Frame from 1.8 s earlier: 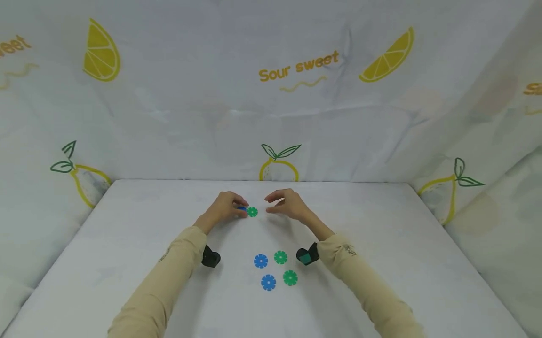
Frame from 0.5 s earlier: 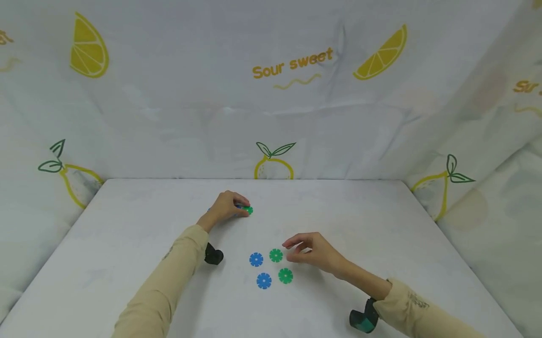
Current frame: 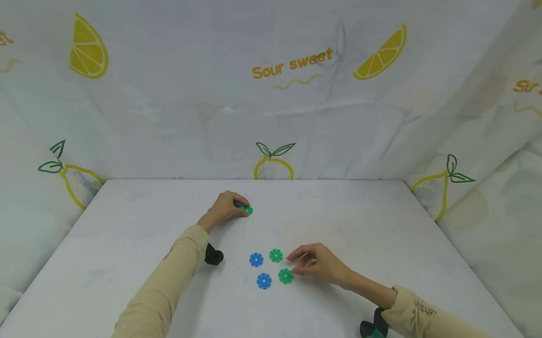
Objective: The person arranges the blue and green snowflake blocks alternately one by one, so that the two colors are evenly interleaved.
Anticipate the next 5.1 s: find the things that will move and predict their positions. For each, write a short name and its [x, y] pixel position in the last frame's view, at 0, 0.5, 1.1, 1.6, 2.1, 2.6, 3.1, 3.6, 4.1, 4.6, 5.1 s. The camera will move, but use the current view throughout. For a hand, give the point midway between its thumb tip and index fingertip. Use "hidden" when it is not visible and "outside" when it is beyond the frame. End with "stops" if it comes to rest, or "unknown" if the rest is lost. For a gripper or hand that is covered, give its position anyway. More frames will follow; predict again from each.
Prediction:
blue snowflake block: [256, 259] [256, 259] [256, 259] [255, 260] [257, 246] [261, 227] [272, 215] [268, 211] [261, 209] stops
right hand: [296, 268] [285, 261] [259, 259] [258, 262] [262, 247] [268, 228] [279, 216] [274, 210] [268, 208] stops

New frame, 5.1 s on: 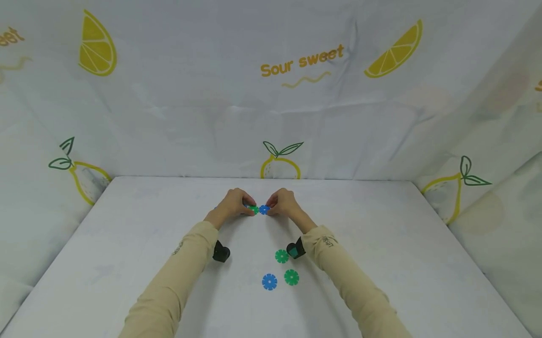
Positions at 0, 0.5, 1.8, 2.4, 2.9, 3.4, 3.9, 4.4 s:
right hand: [273, 210] [273, 210] [293, 237] [290, 256] [288, 257] [288, 258] [289, 255] [291, 248]

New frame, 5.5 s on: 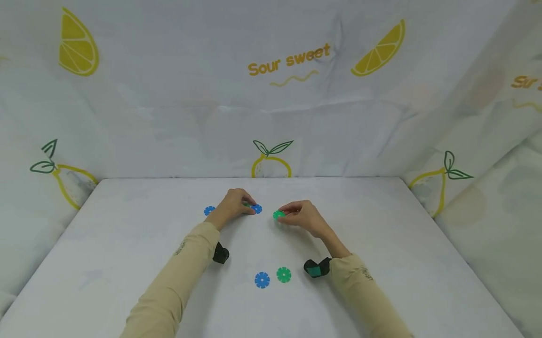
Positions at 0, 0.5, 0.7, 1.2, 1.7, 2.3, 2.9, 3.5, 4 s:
green snowflake block: [279, 215] [273, 211] [271, 210] stops
left hand: [261, 209] [261, 209] [261, 208] [261, 208] [261, 209] [261, 209] [262, 209] [270, 208] [272, 209]
right hand: [285, 217] [279, 211] [278, 210] [275, 210] [277, 210] [277, 209] [277, 209] [283, 209] [291, 225]

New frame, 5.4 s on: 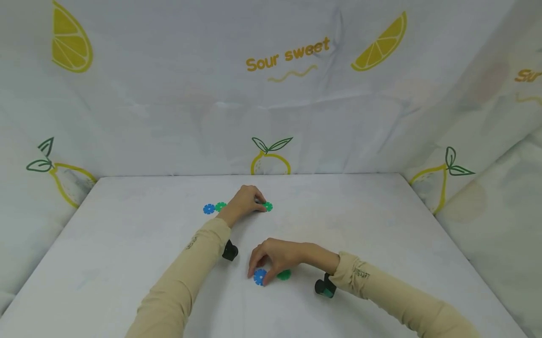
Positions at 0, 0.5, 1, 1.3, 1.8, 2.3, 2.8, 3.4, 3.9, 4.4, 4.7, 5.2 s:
blue snowflake block: [260, 277] [259, 274] [259, 270] [263, 263] [269, 244] [284, 219] [289, 203] [284, 201] [282, 204] stops
right hand: [261, 283] [263, 279] [264, 273] [267, 265] [276, 244] [291, 219] [298, 204] [292, 199] [290, 203] stops

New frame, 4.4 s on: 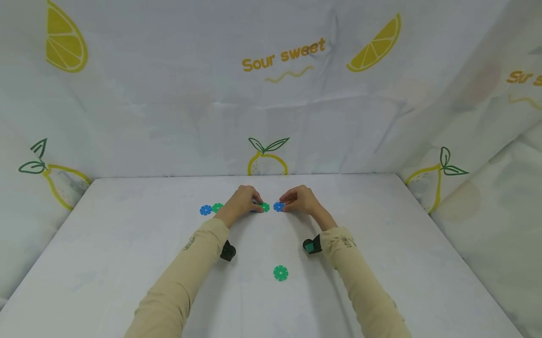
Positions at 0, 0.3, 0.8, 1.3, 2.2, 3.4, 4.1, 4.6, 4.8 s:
green snowflake block: [280, 273] [280, 273] [280, 273] [280, 273] [280, 273] [284, 272] [301, 241] [304, 226] [303, 222]
right hand: [288, 205] [284, 206] [284, 206] [289, 203] [287, 256] [289, 274] [307, 243] [312, 228] [310, 223]

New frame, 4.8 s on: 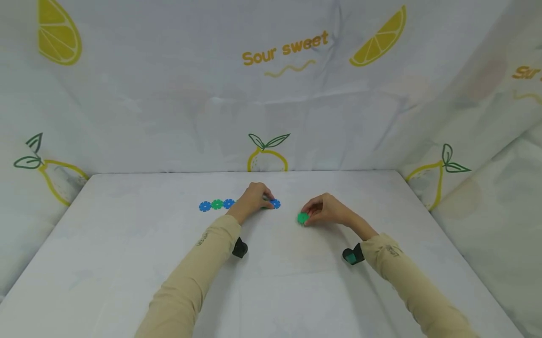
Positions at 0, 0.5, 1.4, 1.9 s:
green snowflake block: [303, 219] [297, 209] [288, 202] [287, 204]
right hand: [311, 220] [304, 209] [295, 202] [297, 203]

